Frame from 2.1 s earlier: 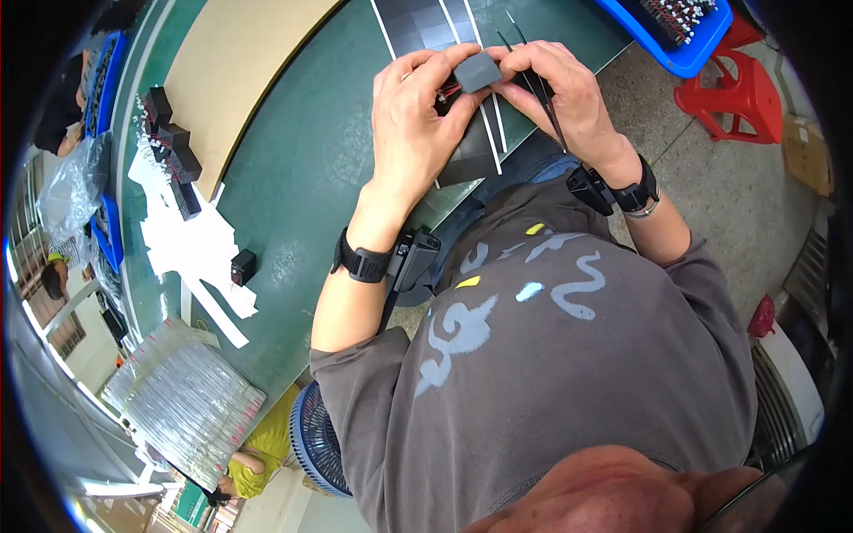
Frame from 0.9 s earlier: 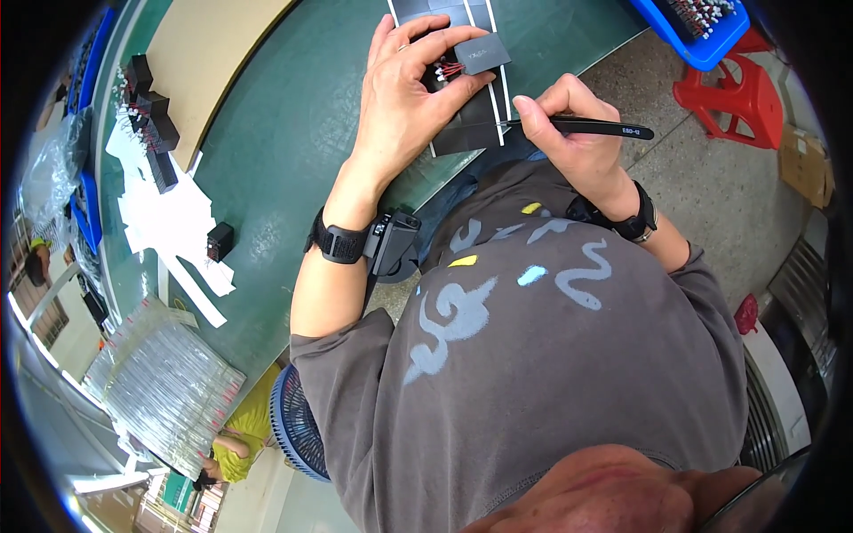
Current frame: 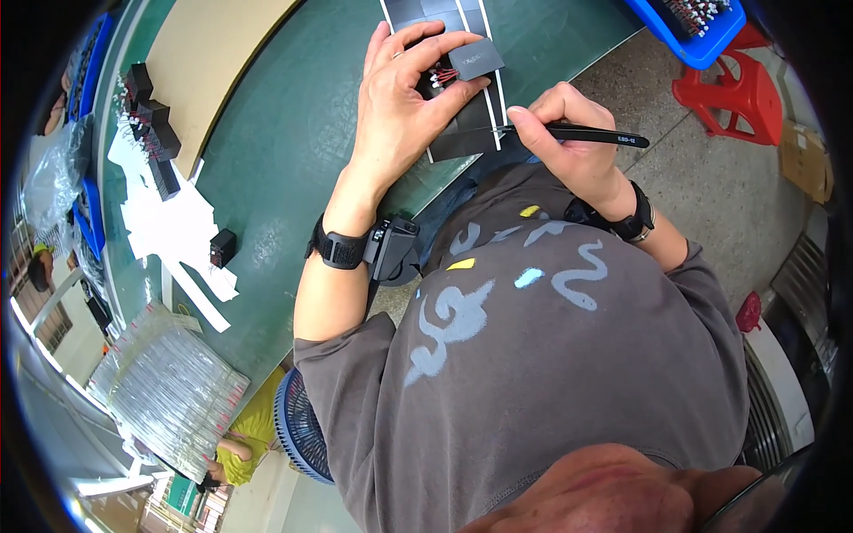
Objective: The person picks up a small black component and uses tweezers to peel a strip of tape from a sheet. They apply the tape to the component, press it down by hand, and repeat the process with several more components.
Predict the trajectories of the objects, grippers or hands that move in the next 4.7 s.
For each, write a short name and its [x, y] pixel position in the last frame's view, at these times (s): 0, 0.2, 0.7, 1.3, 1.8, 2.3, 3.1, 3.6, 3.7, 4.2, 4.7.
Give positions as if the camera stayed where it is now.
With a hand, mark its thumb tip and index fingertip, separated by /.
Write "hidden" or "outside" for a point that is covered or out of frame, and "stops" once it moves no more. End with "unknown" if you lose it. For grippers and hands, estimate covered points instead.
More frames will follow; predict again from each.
black tweezers: [577, 133] [578, 134] [583, 130] [575, 126] [584, 175] [591, 36] [576, 28] [578, 27] [577, 28] [574, 34] [618, 103]
black tape piece: [480, 140] [480, 140] [480, 140] [479, 140] [482, 149] [511, 63] [480, 59] [480, 57] [481, 58] [480, 64] [479, 67]
right hand: [515, 117]/[539, 127] [516, 118]/[539, 129] [521, 116]/[545, 130] [514, 112]/[536, 125] [522, 154]/[544, 163] [572, 7]/[569, 32] [545, 5]/[557, 38] [542, 6]/[548, 36] [542, 6]/[548, 36] [543, 11]/[552, 42] [560, 48]/[544, 34]

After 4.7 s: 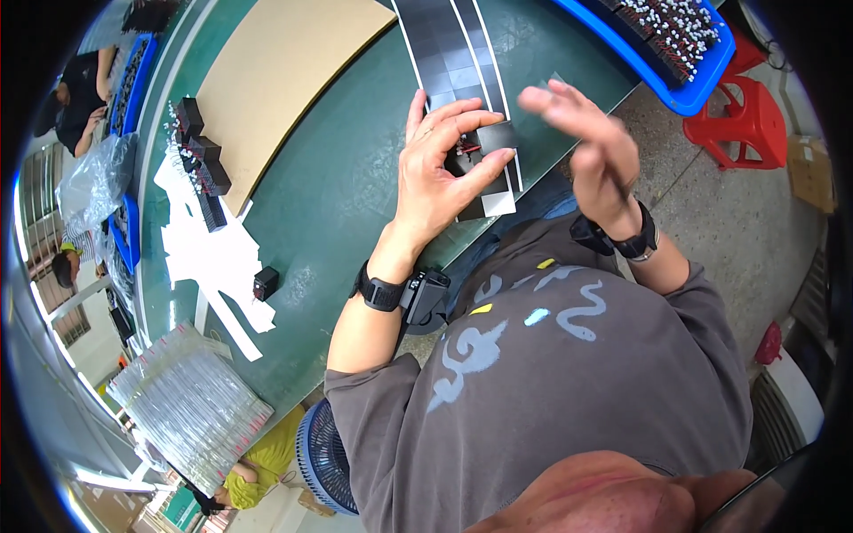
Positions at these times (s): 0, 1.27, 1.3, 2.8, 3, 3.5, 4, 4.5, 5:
black tweezers: [610, 167] [625, 227] [624, 226] [597, 175] [587, 176] [587, 173] [594, 230] [581, 101] [580, 102]
stack of black wired components: [492, 139] [504, 131] [478, 119] [496, 128] [494, 127] [495, 131] stops
black tape piece: [471, 209] [471, 209] [471, 209] [471, 209] [471, 209] [505, 190] [496, 214] [500, 135] [499, 136]
left hand: [506, 157]/[493, 122] [492, 146]/[477, 110] [493, 140]/[476, 106] [505, 150]/[492, 115] [503, 149]/[490, 115] [506, 154]/[493, 117] stops
right hand: [560, 123]/[549, 109] [551, 188]/[535, 166] [542, 233]/[528, 204] [540, 164]/[560, 172] [533, 165]/[551, 169] [531, 161]/[556, 171] [552, 209]/[570, 213] [553, 84]/[563, 115] [549, 85]/[563, 113]

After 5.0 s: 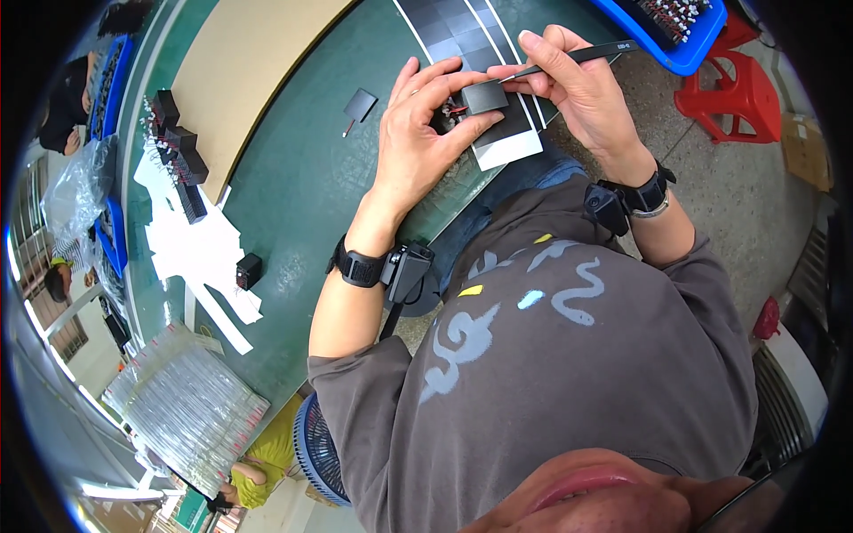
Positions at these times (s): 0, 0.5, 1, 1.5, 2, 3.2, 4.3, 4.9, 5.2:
black tweezers: [570, 59] [569, 60] [565, 126] [551, 125] [631, 94] [597, 107] [598, 108] [611, 121] [574, 50]
stack of black wired components: [481, 99] [481, 100] [502, 107] [476, 102] [473, 102] [476, 89] [479, 94] stops
black tape piece: hidden hidden hidden hidden [513, 128] [513, 128] [513, 128] [516, 150] [493, 92]
right hand: [536, 42]/[552, 71] [532, 42]/[548, 69] [520, 96]/[534, 86] [496, 118]/[514, 102] [597, 56]/[581, 48] [532, 103]/[554, 113] [538, 102]/[561, 113] [560, 121]/[575, 132] [534, 37]/[550, 66]

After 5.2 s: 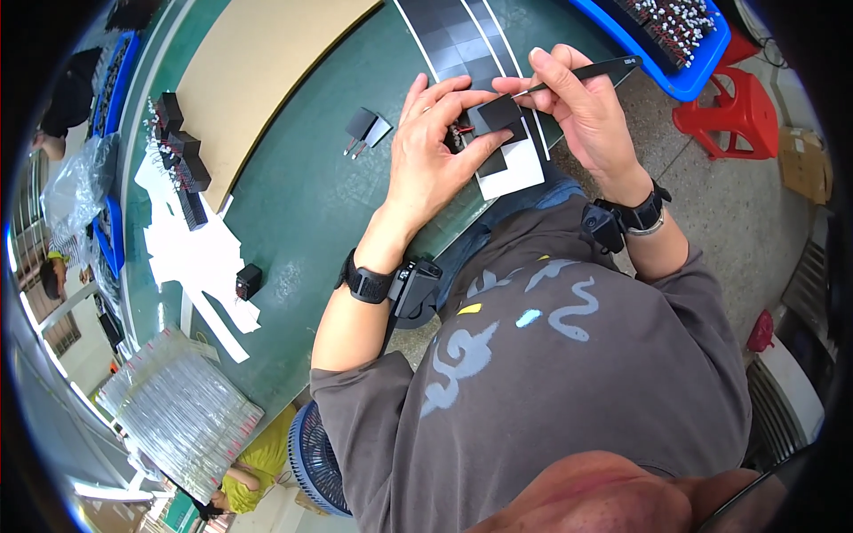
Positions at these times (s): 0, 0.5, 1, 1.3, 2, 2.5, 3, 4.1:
black tweezers: [578, 75] [577, 84] [580, 88] [579, 89] [557, 135] [551, 134] [554, 126] [577, 141]
left hand: [505, 140]/[488, 99] [503, 138]/[488, 100] [505, 138]/[489, 99] [502, 139]/[487, 101] [475, 142]/[475, 96] [364, 140]/[359, 108] [400, 137]/[375, 83] [487, 137]/[474, 99]
right hand: [540, 61]/[554, 90] [535, 67]/[548, 97] [533, 72]/[547, 98] [528, 71]/[546, 98] [501, 132]/[523, 116] [497, 133]/[518, 118] [511, 128]/[527, 105] [507, 132]/[535, 148]

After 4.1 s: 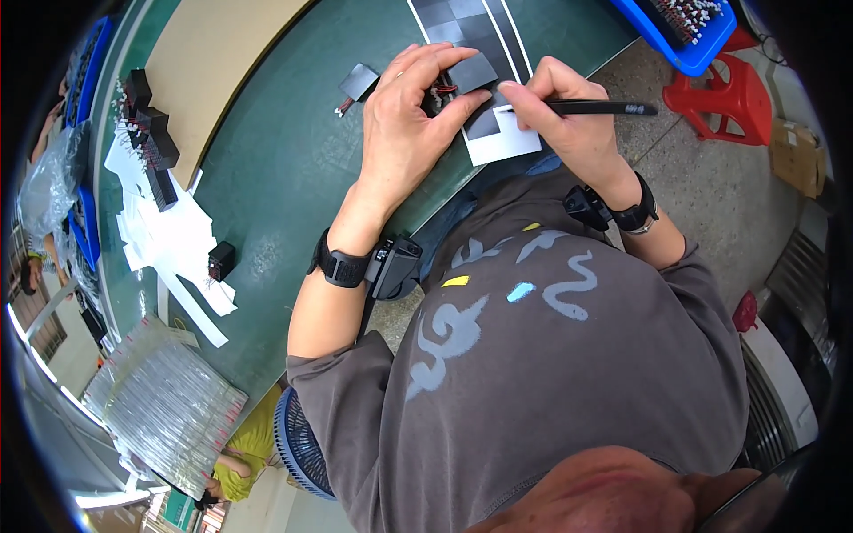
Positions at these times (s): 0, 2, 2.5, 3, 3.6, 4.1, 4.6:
black tweezers: [580, 107] [572, 115] [590, 137] [576, 111] [575, 35] stops
black tape piece: [482, 124] [482, 124] [482, 123] [481, 127] [490, 82] [485, 80] [481, 80]
right hand: [504, 93]/[533, 111] [500, 95]/[528, 113] [525, 108]/[544, 127] [511, 91]/[538, 111] [523, 20]/[543, 53] [513, 23]/[533, 52] [510, 29]/[531, 55]

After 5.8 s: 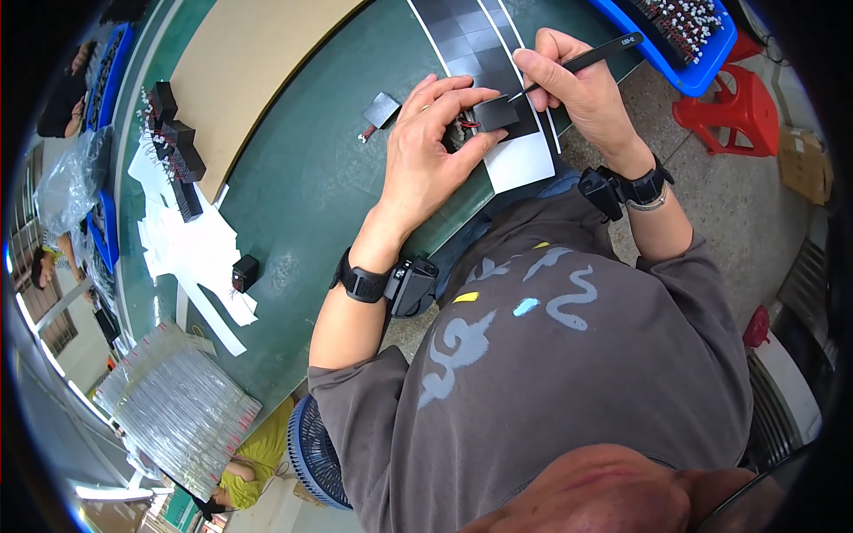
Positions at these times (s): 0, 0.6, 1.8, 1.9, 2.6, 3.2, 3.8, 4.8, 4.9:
black tweezers: [578, 63] [580, 64] [548, 122] [548, 122] [631, 115] [607, 100] [605, 106] stops
stack of black wired components: hidden [492, 118] [489, 112] [488, 111] [481, 100] [500, 89] stops
right hand: [521, 59]/[542, 83] [519, 62]/[544, 87] [508, 127]/[529, 109] [507, 127]/[529, 109] [570, 102]/[563, 92] [543, 97]/[558, 106] stops

